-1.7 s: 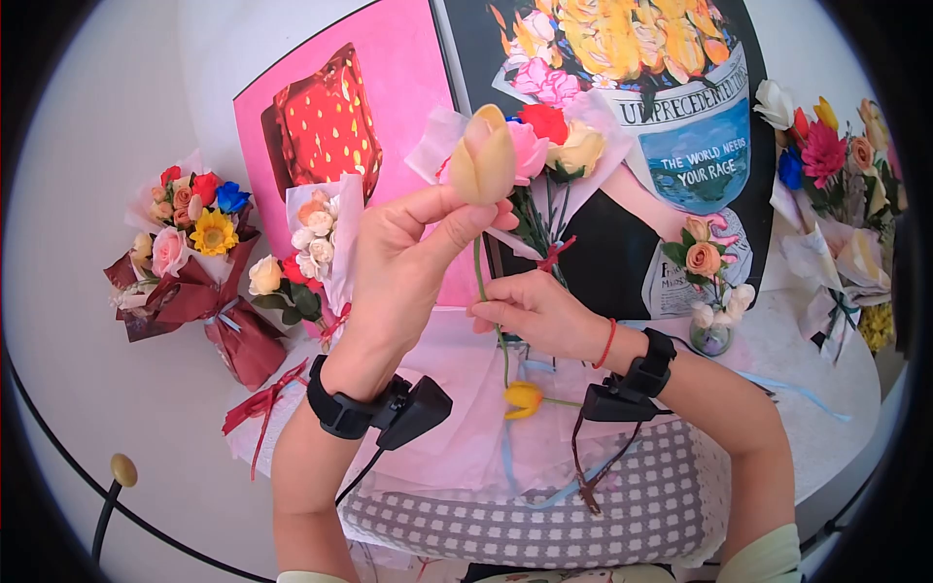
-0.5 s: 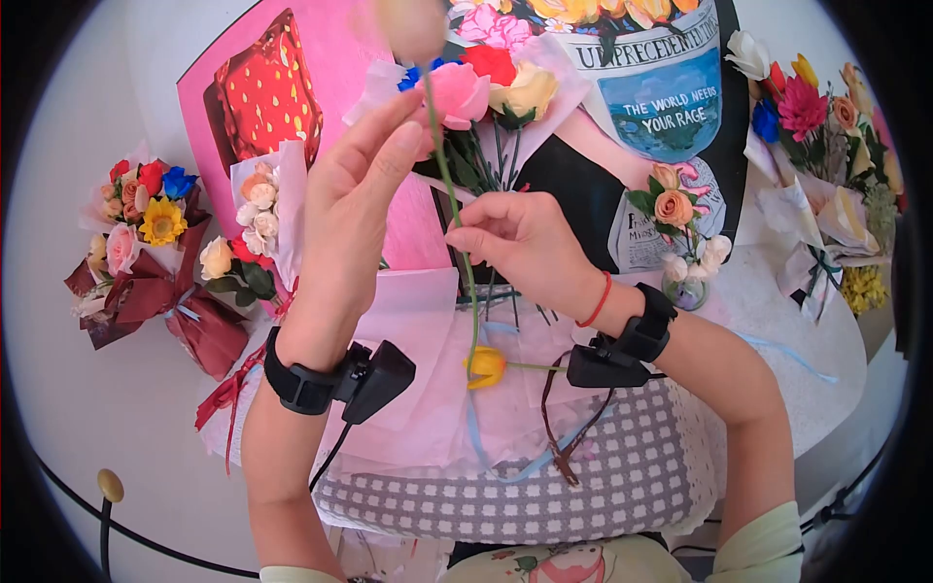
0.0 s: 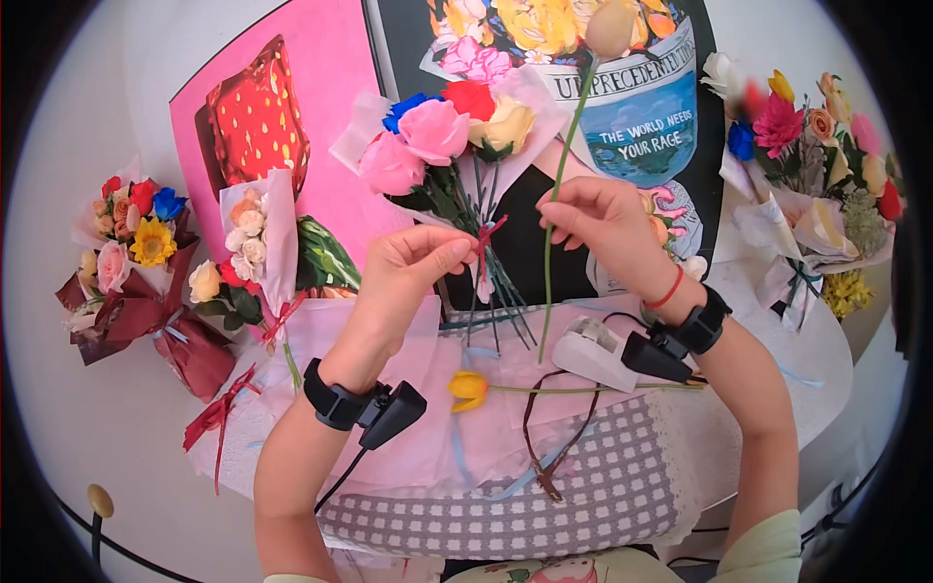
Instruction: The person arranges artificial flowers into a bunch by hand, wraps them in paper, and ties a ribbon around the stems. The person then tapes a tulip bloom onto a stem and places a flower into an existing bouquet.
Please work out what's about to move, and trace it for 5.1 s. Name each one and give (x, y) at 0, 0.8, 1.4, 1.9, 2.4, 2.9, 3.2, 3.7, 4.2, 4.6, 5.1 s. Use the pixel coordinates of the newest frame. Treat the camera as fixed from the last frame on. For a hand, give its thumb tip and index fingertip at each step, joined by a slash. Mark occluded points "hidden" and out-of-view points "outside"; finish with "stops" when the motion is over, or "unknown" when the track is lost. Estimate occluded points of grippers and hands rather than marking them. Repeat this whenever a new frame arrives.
pale peach tulip with long green stem: (609, 32) (606, 43) (582, 58) (499, 102) (483, 108) (477, 115) (470, 120) (464, 127) (476, 113) (496, 109) (515, 113)
left hand: (466, 243)/(474, 243) (585, 319)/(592, 320) (580, 295)/(578, 263) (530, 141)/(478, 88) (495, 126)/(485, 97) (474, 119)/(488, 102) (486, 129)/(474, 107) (429, 115)/(465, 113) (494, 154)/(500, 126) (499, 160)/(518, 140) (521, 157)/(543, 160)
right hand: (546, 212)/(540, 213) (581, 214)/(576, 219) (588, 156)/(575, 161) (551, 223)/(550, 221) (545, 235)/(544, 233) (544, 239)/(545, 239) (544, 241)/(554, 246) (539, 246)/(550, 248) (543, 235)/(542, 240) (545, 229)/(540, 241) (552, 233)/(543, 244)

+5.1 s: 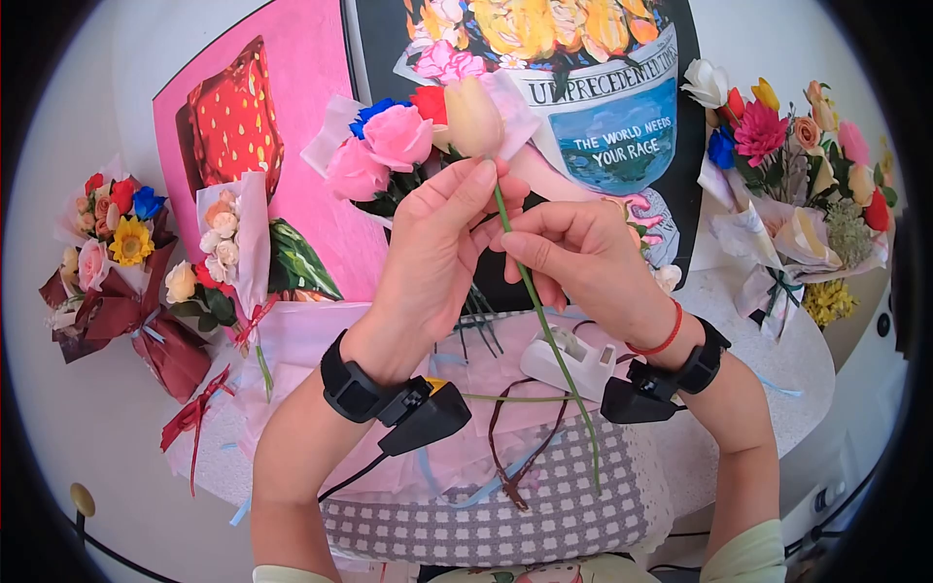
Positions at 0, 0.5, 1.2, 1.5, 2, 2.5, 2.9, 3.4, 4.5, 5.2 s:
pale peach tulip with long green stem: (474, 120) (477, 118) (478, 117) (490, 118) (512, 112) (528, 118) (646, 36) hidden hidden hidden
left hand: (477, 165)/(503, 168) (479, 164)/(509, 165) (477, 168)/(508, 159) (502, 173)/(528, 164) (511, 147)/(515, 126) (548, 164)/(518, 111) (577, 265)/(577, 239) (567, 337)/(567, 340) (548, 326)/(551, 332) (557, 331)/(555, 339)
right hand: (509, 243)/(501, 253) (522, 236)/(505, 249) (527, 235)/(507, 251) (535, 233)/(518, 244) (550, 228)/(532, 235) (563, 234)/(546, 239) (662, 167)/(653, 169) (858, 117)/(854, 112) unknown

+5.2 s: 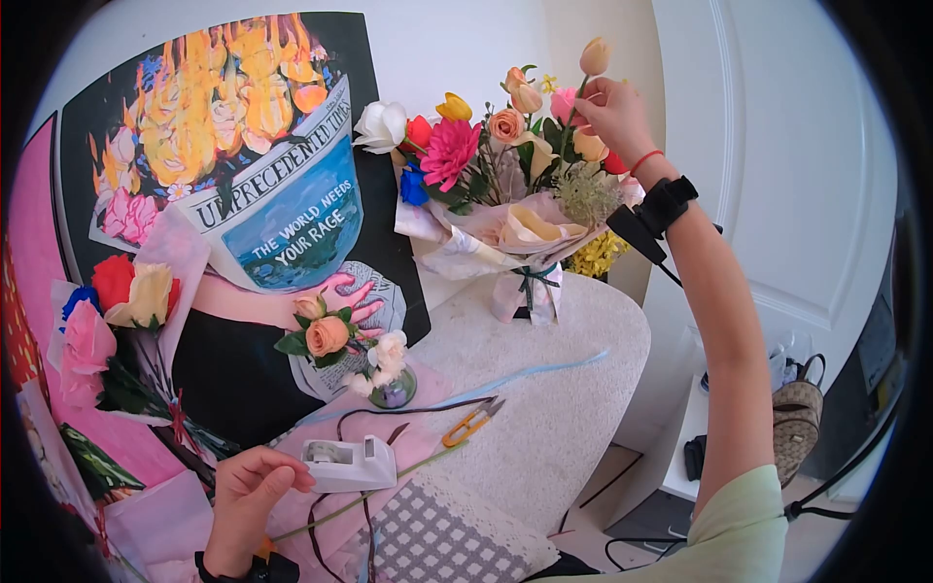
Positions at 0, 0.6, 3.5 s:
right hand: (578, 98)/(579, 99) (582, 98)/(584, 98) (577, 117)/(581, 124)

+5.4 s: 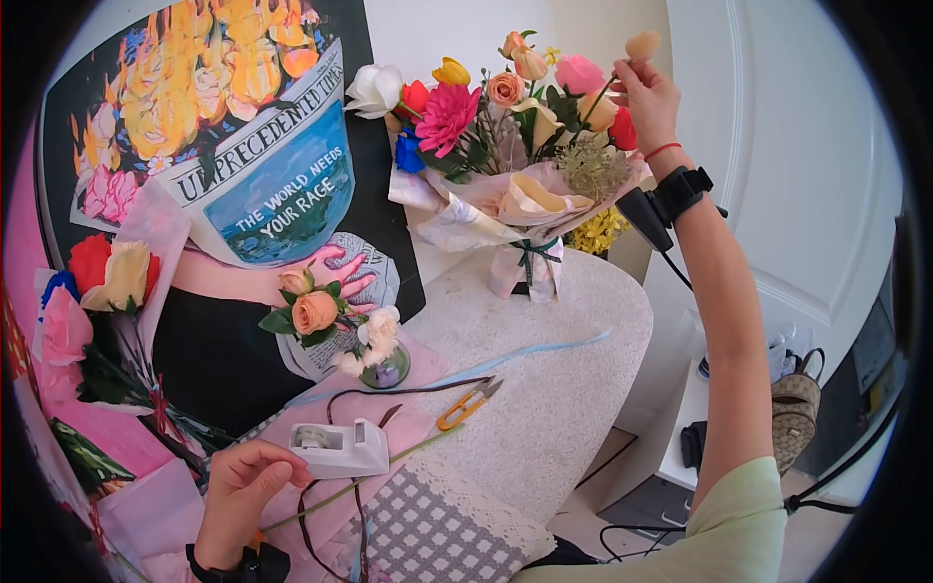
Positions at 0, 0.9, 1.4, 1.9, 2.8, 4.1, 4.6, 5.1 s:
pale peach tulip with long green stem: (641, 47) (685, 12) (667, 19) (639, 31) (635, 13) (613, 63) (606, 56) (612, 54)
right hand: (618, 62)/(614, 64) outside outside/(690, 2) (652, 4)/(650, 10) (615, 24)/(615, 28) (616, 63)/(613, 54) (596, 57)/(605, 59) (600, 52)/(604, 53)

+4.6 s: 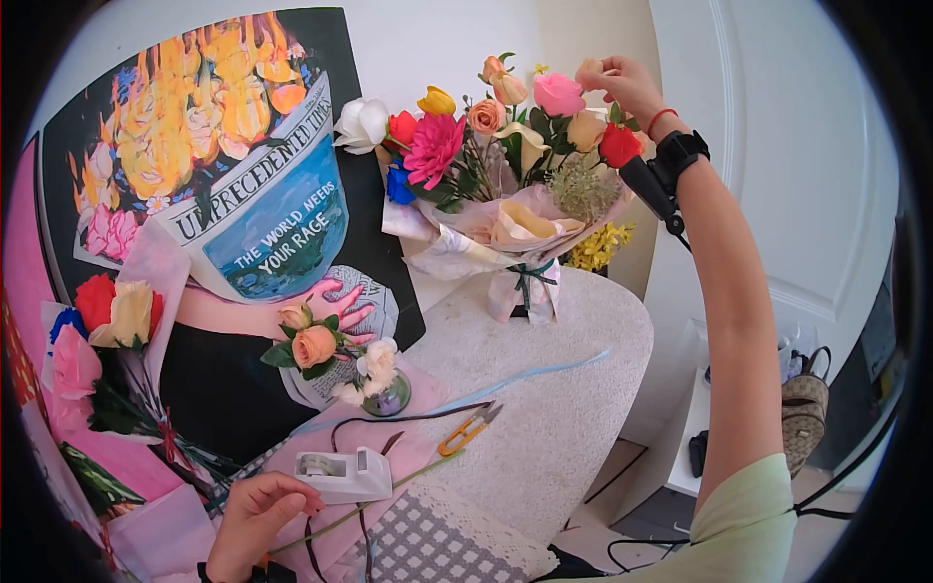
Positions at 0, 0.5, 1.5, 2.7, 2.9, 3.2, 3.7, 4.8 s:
pale peach tulip with long green stem: (590, 73) (596, 70) (617, 20) (604, 71) stops
right hand: (580, 75)/(590, 76) (584, 69)/(588, 70) (618, 21)/(619, 25) (611, 48)/(609, 47) (583, 72)/(586, 70) (571, 90)/(574, 81) (562, 86)/(554, 81) (468, 197)/(472, 201)

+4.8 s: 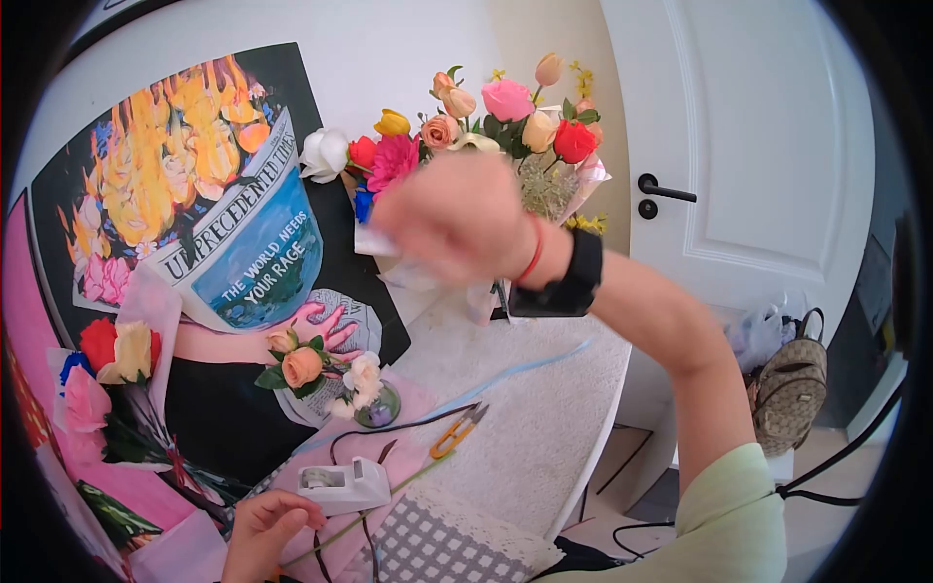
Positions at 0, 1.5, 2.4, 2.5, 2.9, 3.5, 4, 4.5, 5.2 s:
yellow tulip with long green stem: hidden outside outside outside outside outside outside (250, 580) (278, 545)
white tape dispenser: (344, 485) (344, 485) (344, 485) (344, 485) (344, 485) (331, 493) (305, 493) stops
left hand: (306, 513)/(316, 513) (158, 519)/(162, 511) outside/(251, 558) outside/(252, 559) outside/(276, 577) outside outside/(252, 579) (295, 582)/(274, 561) (296, 539)/(296, 524)
right hand: (402, 217)/(407, 220) (311, 541)/(311, 527) (330, 542)/(325, 541) (331, 544)/(326, 545) (325, 547)/(318, 545) (360, 494)/(340, 468) (332, 526)/(308, 502) (331, 549)/(336, 535) (317, 537)/(323, 527)

